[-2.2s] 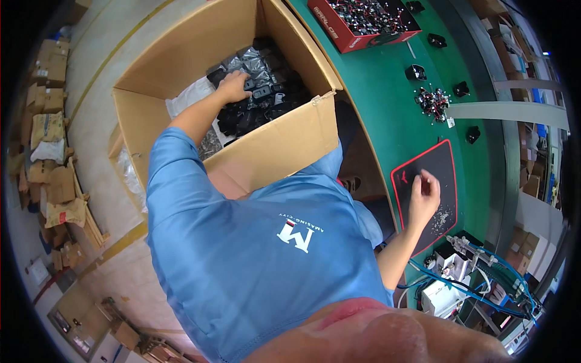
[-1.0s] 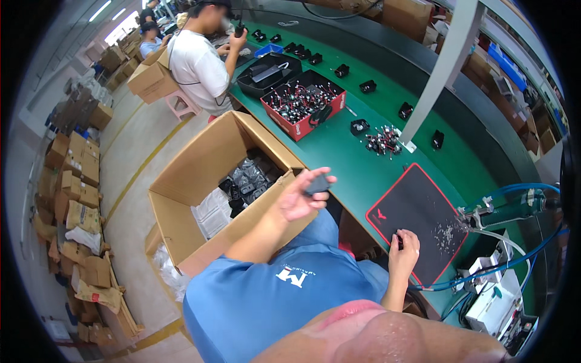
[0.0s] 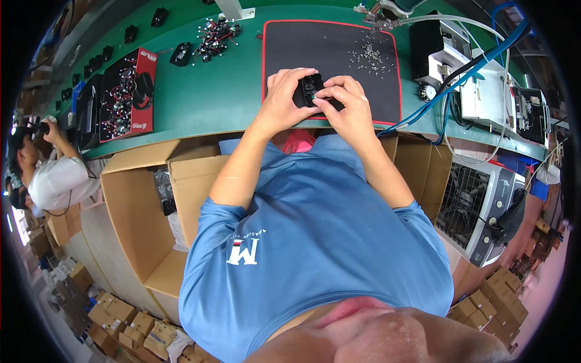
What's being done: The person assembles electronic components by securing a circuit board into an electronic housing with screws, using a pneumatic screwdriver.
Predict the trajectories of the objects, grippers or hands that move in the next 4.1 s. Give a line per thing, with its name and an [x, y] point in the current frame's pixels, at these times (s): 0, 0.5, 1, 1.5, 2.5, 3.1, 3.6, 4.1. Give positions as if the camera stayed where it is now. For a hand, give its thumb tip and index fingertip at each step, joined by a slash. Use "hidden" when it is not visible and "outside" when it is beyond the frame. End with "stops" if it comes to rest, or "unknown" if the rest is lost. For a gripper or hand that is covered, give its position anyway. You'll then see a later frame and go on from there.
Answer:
green pneumatic screwdriver: [399, 7] [399, 7] [399, 7] [390, 33] [410, 32] [374, 32] [371, 29] [373, 16]
left hand: [315, 106]/[313, 72] [317, 107]/[312, 73] [320, 108]/[312, 70] [321, 107]/[310, 90] [321, 107]/[310, 84] [323, 109]/[310, 75] [322, 109]/[310, 75] [320, 109]/[312, 71]
right hand: [319, 102]/[320, 95] [315, 100]/[316, 94] [409, 73]/[436, 57] [451, 38]/outside [521, 48]/outside [388, 40]/[330, 22] [385, 48]/[329, 24] [436, 16]/outside

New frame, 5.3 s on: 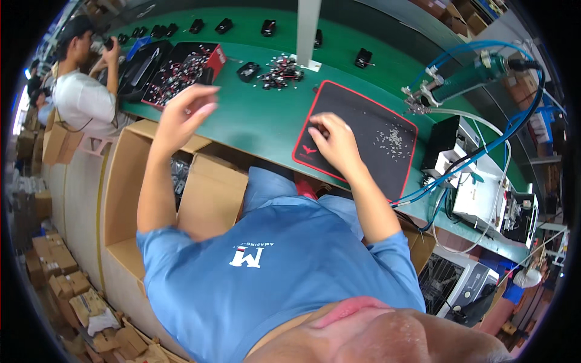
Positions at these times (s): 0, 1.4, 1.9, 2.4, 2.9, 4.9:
green pneumatic screwdriver: [468, 78] [468, 78] [468, 78] [468, 78] [468, 78] [420, 110]
black plastic housing: hidden [177, 185] [163, 174] [312, 132] [321, 143] [337, 150]
small wired circuit board: [320, 130] [312, 150] [307, 154] [360, 165] [355, 177] [336, 154]
left hand: [212, 107]/[215, 91] [181, 189]/[171, 176] [142, 186]/[146, 149] [297, 119]/[323, 114] [313, 142]/[327, 124] [338, 171]/[348, 137]
right hand: [313, 131]/[313, 122] [302, 104]/[308, 103] [302, 164]/[307, 148] [357, 179]/[356, 165] [357, 183]/[359, 169] [507, 97]/[479, 84]

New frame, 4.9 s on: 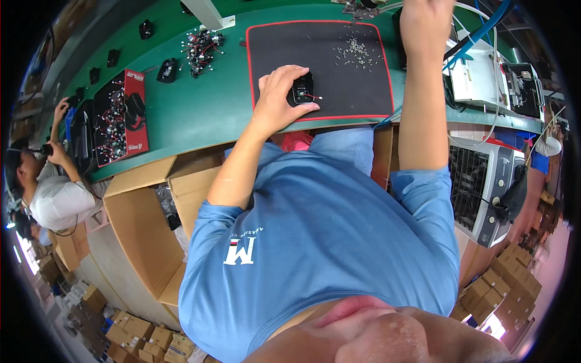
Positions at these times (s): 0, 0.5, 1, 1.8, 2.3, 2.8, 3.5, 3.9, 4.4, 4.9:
green pneumatic screwdriver: [372, 7] [368, 30] [365, 30] [359, 23] [350, 30] [352, 32] [441, 12] outside stops
black plastic housing: [302, 89] [300, 88] [299, 87] [301, 90] [301, 90] [301, 91] [284, 2] outside outside outside
left hand: [315, 109]/[307, 70] [317, 107]/[302, 91] [318, 107]/[302, 92] [318, 110]/[303, 74] [319, 108]/[303, 73] [318, 112]/[302, 76] [294, 16]/outside outside [118, 184]/[108, 181] [190, 206]/[181, 202]

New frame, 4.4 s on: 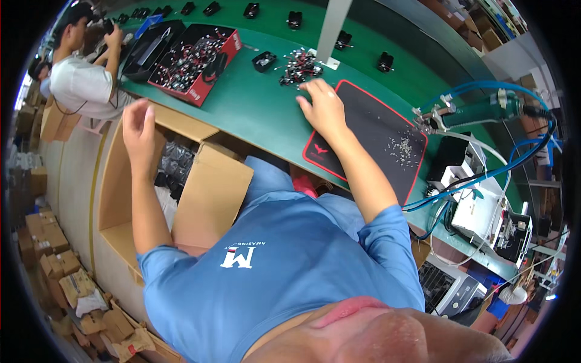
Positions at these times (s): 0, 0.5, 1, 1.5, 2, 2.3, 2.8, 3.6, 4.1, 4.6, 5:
black plastic housing: hidden hidden hidden [173, 177] [214, 112] [263, 93] [343, 144] [339, 161] [353, 161] [353, 162] [350, 153]
black plastic housing: hidden hidden hidden hidden [221, 124] [283, 106] [297, 107] stops
small wired circuit board: hidden [293, 74] [339, 126] [360, 162] [365, 173] [362, 178] [360, 176] [343, 168] [354, 166] [352, 165] [349, 157]
left hand: [154, 111]/[148, 100] [182, 179]/[176, 170] [203, 175]/[194, 162] [184, 179]/[174, 167] [214, 115]/[221, 93] [275, 102]/[266, 82] [344, 156]/[345, 135] [327, 176]/[357, 152] [346, 179]/[367, 153] [348, 179]/[368, 153] [347, 172]/[364, 141]
right hand: [301, 99]/[303, 88] [286, 77]/[282, 67] [336, 128]/[336, 121] [361, 167]/[359, 160] [362, 172]/[364, 164] [359, 180]/[363, 169] [359, 178]/[365, 170] [342, 176]/[345, 168] [351, 173]/[357, 167] [351, 172]/[356, 167] [447, 136]/[478, 139]

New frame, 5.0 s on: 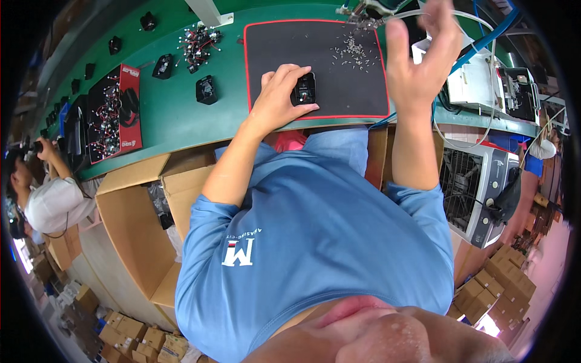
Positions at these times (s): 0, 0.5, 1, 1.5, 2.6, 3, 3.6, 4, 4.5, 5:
green pneumatic screwdriver: [377, 9] [389, 27] [374, 32] [374, 34] [351, 23] [348, 27] [368, 12] [421, 21] outside outside
black plastic housing: [303, 89] [304, 86] [303, 87] [302, 86] [302, 88] [302, 87] [300, 85] [291, 1] outside outside
left hand: [313, 109]/[310, 69] [315, 107]/[306, 84] [317, 106]/[304, 89] [317, 106]/[303, 88] [316, 107]/[302, 71] [316, 107]/[301, 69] [312, 104]/[302, 63] [297, 17]/outside outside [232, 87]/[199, 79]
right hand: [392, 15]/[432, 3] [453, 45]/[381, 10] [445, 37]/outside [408, 50]/[340, 2] [408, 26]/outside [400, 31]/outside [451, 9]/outside [435, 53]/[444, 27] [310, 113]/[308, 102] [204, 62]/[203, 46]

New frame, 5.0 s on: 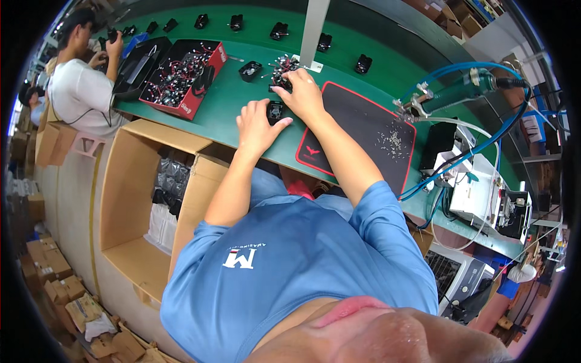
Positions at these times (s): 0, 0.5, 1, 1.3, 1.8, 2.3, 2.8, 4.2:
green pneumatic screwdriver: [458, 91] [458, 91] [458, 91] [458, 91] [458, 91] [458, 91] [458, 91] [420, 130]
black plastic housing: [275, 112] [280, 134] [284, 134] [286, 129] [303, 126] [331, 146] stops
small wired circuit board: hidden hidden [270, 90] [315, 117] [341, 154] [343, 159] [334, 153] [330, 156]
left hand: [288, 122]/[266, 100] [276, 148]/[278, 121] [291, 142]/[280, 118] [293, 142]/[291, 121] [313, 136]/[311, 114] [331, 164]/[340, 129] [328, 165]/[342, 136] [333, 169]/[332, 148]
right hand: [277, 89]/[284, 76] [274, 93]/[274, 86] [265, 96]/[266, 86] [309, 124]/[312, 116] [340, 157]/[342, 149] [343, 161]/[347, 154] [333, 160]/[337, 154] [462, 149]/[419, 98]

